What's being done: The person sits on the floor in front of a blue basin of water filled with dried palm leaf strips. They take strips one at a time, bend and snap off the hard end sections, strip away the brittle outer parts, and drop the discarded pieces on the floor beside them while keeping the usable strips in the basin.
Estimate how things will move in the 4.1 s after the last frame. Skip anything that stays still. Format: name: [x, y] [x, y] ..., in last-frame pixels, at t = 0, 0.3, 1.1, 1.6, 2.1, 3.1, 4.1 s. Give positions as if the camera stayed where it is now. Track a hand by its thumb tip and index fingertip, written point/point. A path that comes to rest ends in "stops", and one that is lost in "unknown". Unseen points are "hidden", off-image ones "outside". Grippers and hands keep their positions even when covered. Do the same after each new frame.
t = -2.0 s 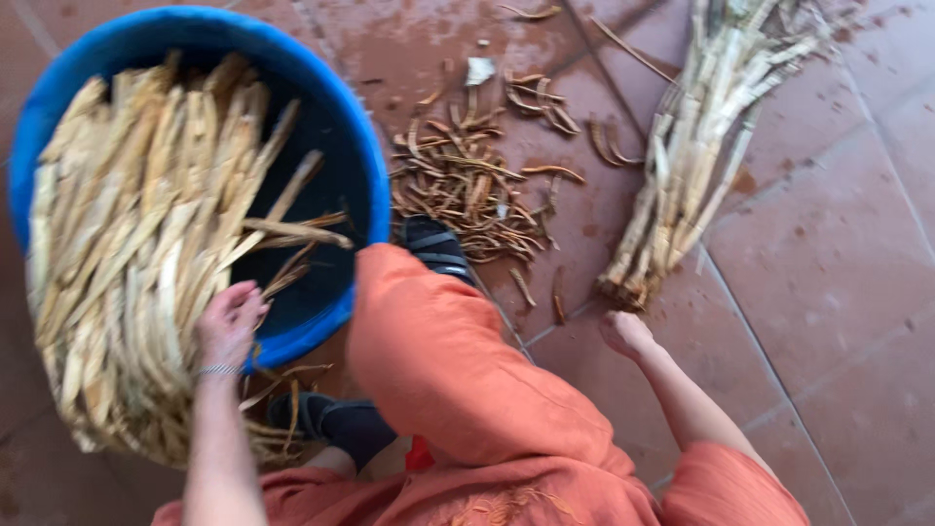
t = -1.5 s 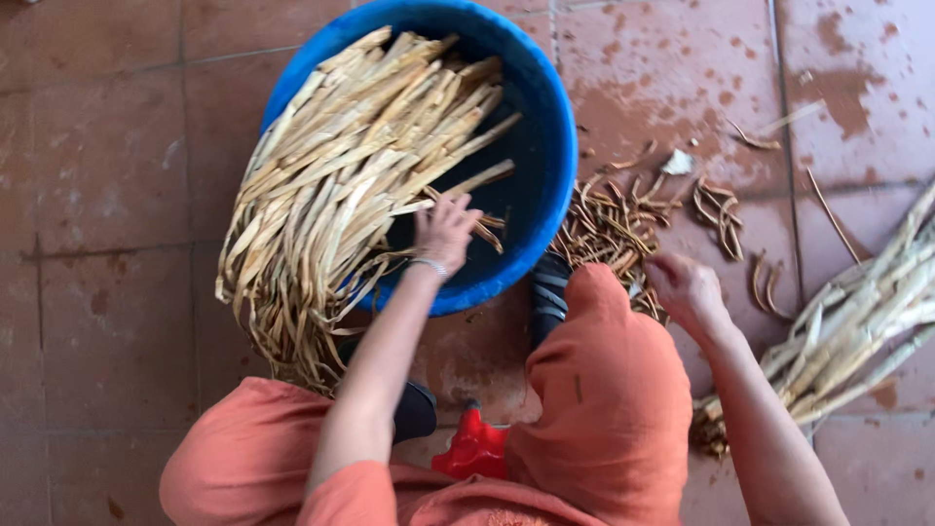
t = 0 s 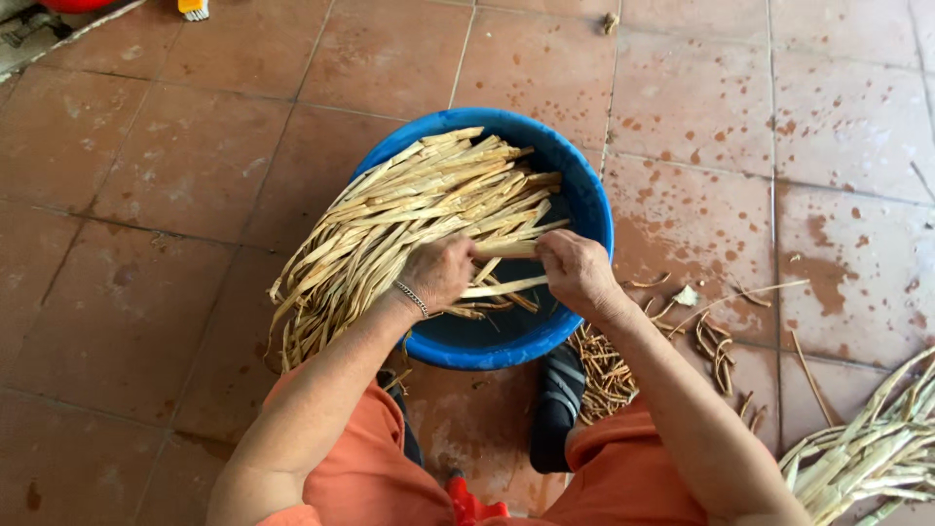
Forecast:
long tan palm leaf strip: [504, 250] [494, 240] [476, 237] [494, 258] [496, 259] [510, 214] [507, 240]
left hand: [471, 255]/[475, 256] [474, 250]/[468, 244] [470, 243]/[458, 233] [484, 270]/[478, 268] [499, 270]/[500, 244] [486, 244]/[491, 244] [488, 249]/[488, 239]
right hand: [544, 253]/[540, 251] [526, 248]/[521, 235] [497, 258]/[500, 249] [513, 251]/[509, 246] [507, 252]/[504, 248] [540, 205]/[542, 195] [525, 236]/[528, 231]

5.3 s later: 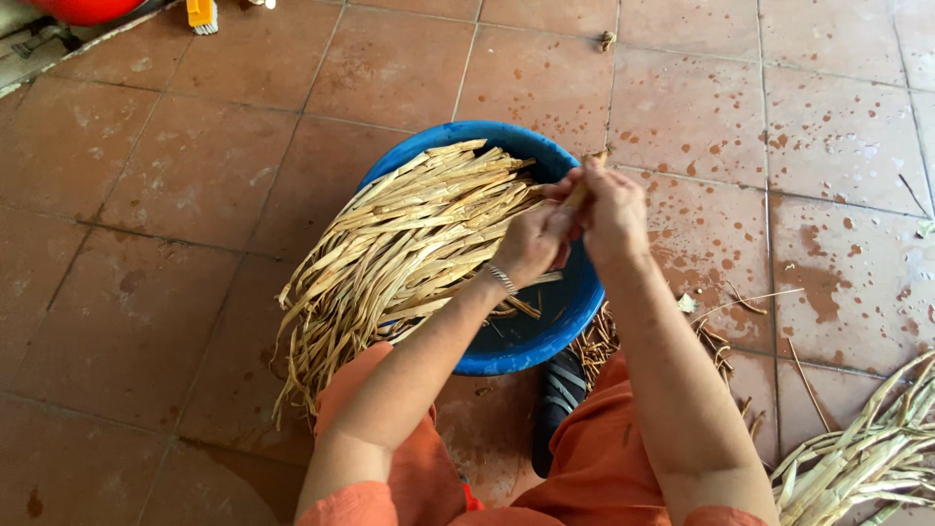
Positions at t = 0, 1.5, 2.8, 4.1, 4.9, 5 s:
long tan palm leaf strip: [567, 209] [655, 302] [586, 301] [576, 305] [597, 267] [600, 272]
second tan palm leaf strip: hidden hidden [555, 250] [579, 213] [653, 279] [654, 293]
left hand: [569, 206]/[574, 234] [471, 326]/[461, 328] [536, 281]/[541, 277] [575, 216]/[578, 241] [604, 320]/[590, 325] [591, 330]/[576, 337]
right hand: [593, 160]/[572, 176] [875, 258]/[877, 256] [594, 199]/[589, 200] [586, 188]/[572, 204] [758, 193]/[758, 201] [786, 200]/[784, 209]

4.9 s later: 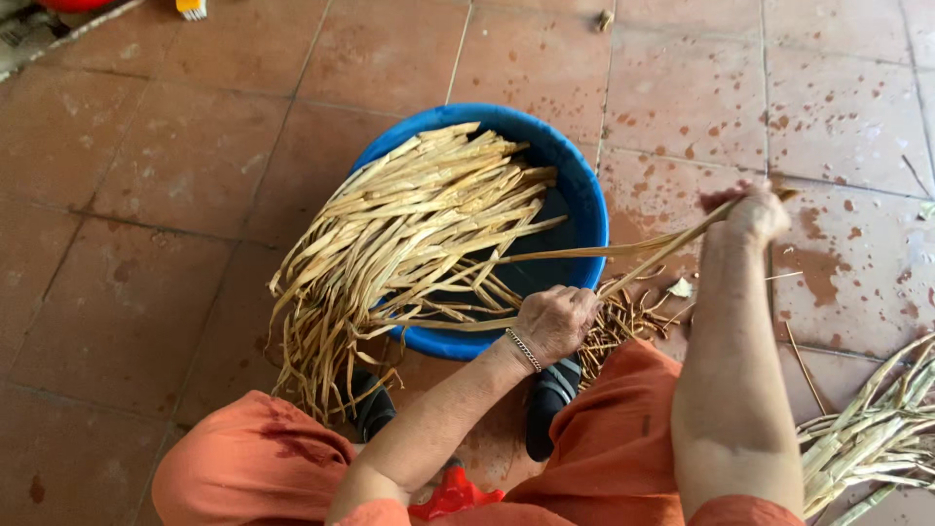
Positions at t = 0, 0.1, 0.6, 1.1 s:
long tan palm leaf strip: [592, 253] [595, 258] [634, 253] [578, 296]
second tan palm leaf strip: [647, 263] [648, 278] [580, 272] [566, 265]
left hand: [596, 304]/[583, 310] [584, 315]/[569, 322] [451, 316]/[457, 311] [482, 270]/[483, 262]
right hand: [755, 174]/[755, 183] [783, 182]/[781, 190] [822, 173]/[810, 177] [582, 219]/[576, 224]

